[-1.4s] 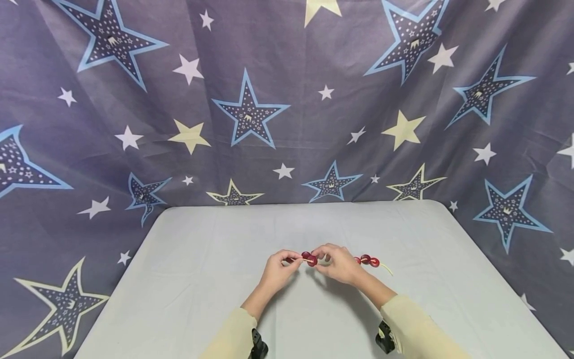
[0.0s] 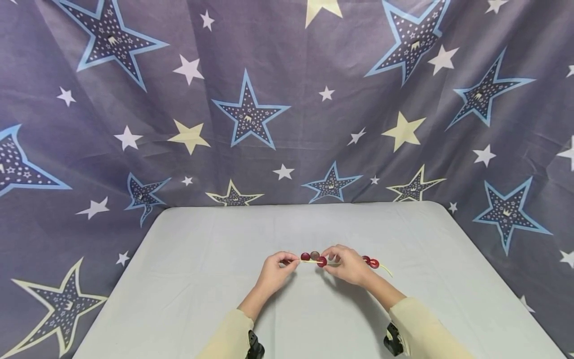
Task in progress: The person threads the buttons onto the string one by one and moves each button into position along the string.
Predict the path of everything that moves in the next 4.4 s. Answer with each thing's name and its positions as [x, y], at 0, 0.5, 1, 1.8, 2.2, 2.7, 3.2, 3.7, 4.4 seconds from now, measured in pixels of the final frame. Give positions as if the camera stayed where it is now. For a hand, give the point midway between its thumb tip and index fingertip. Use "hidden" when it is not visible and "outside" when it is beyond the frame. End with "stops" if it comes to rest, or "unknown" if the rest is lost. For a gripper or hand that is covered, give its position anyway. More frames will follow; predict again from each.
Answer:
dark red button: [322, 261] [327, 262] [333, 263] [339, 263] [342, 262] stops
pale yellow string: [313, 261] [317, 262] [321, 263] [325, 263] stops
right hand: [317, 263] [322, 263] [328, 263] [334, 263] [337, 263] stops

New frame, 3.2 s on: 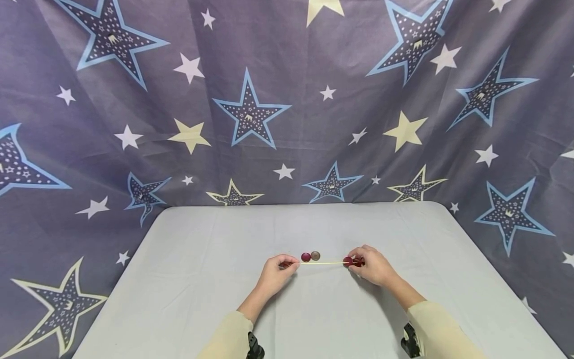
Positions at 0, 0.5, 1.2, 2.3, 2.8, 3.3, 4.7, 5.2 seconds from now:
pale yellow string: [327, 262] [327, 263] [327, 264] [325, 263] [317, 264] [308, 262] [308, 262] [316, 262]
right hand: [343, 261] [342, 262] [342, 262] [325, 256] [312, 256] [302, 259] stops

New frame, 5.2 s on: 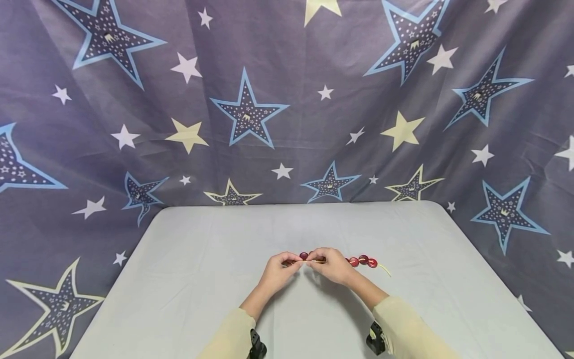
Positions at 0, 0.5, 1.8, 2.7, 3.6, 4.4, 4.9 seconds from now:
dark red button: [303, 255] [303, 255] [303, 256] [303, 256] [300, 250] [295, 246] [296, 252]
left hand: [297, 261] [296, 264] [300, 256] [301, 256] [297, 250] [293, 247] [293, 251]
right hand: [300, 262] [303, 262] [307, 259] [309, 258] [310, 256] [310, 255] [306, 255]

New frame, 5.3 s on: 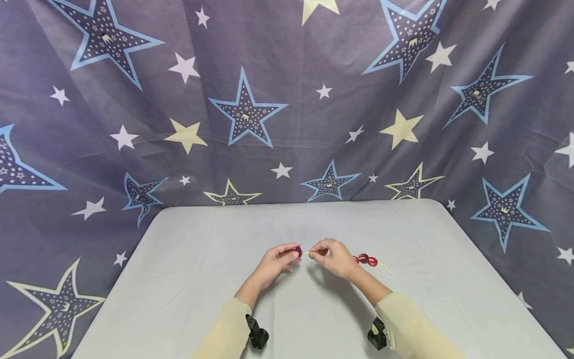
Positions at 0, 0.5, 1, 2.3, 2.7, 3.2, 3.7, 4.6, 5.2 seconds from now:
dark red button: [298, 251] [300, 253] [301, 254] [304, 250] [306, 249] [308, 249] [309, 250] stops

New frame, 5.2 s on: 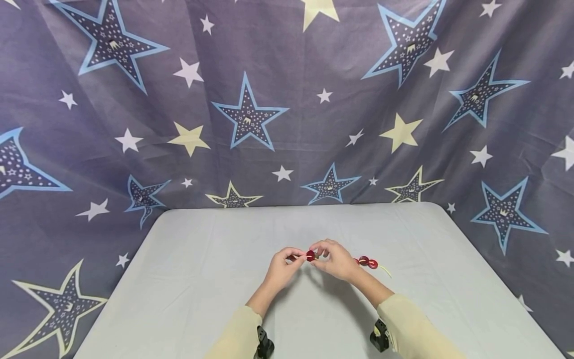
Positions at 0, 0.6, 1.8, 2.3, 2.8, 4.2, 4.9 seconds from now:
dark red button: [310, 255] [314, 257] [323, 259] [325, 259] [329, 260] [339, 262] [340, 263]
right hand: [304, 256] [309, 258] [317, 260] [320, 260] [324, 260] [335, 262] [333, 263]

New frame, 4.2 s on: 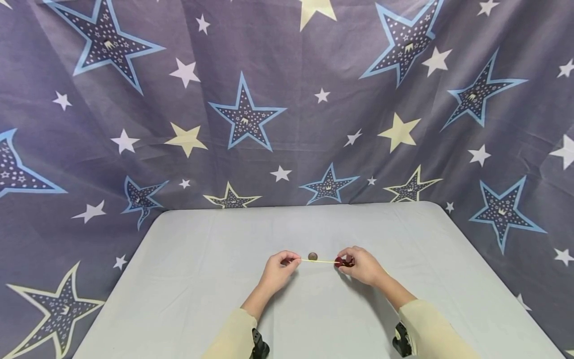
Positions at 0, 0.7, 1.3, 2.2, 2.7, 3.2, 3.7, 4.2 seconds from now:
pale yellow string: [323, 261] [322, 262] [322, 263] [321, 263] [320, 263] [316, 264] [309, 262] [306, 260]
right hand: [333, 263] [332, 263] [332, 263] [330, 265] [322, 259] [314, 258] [305, 259] [301, 260]

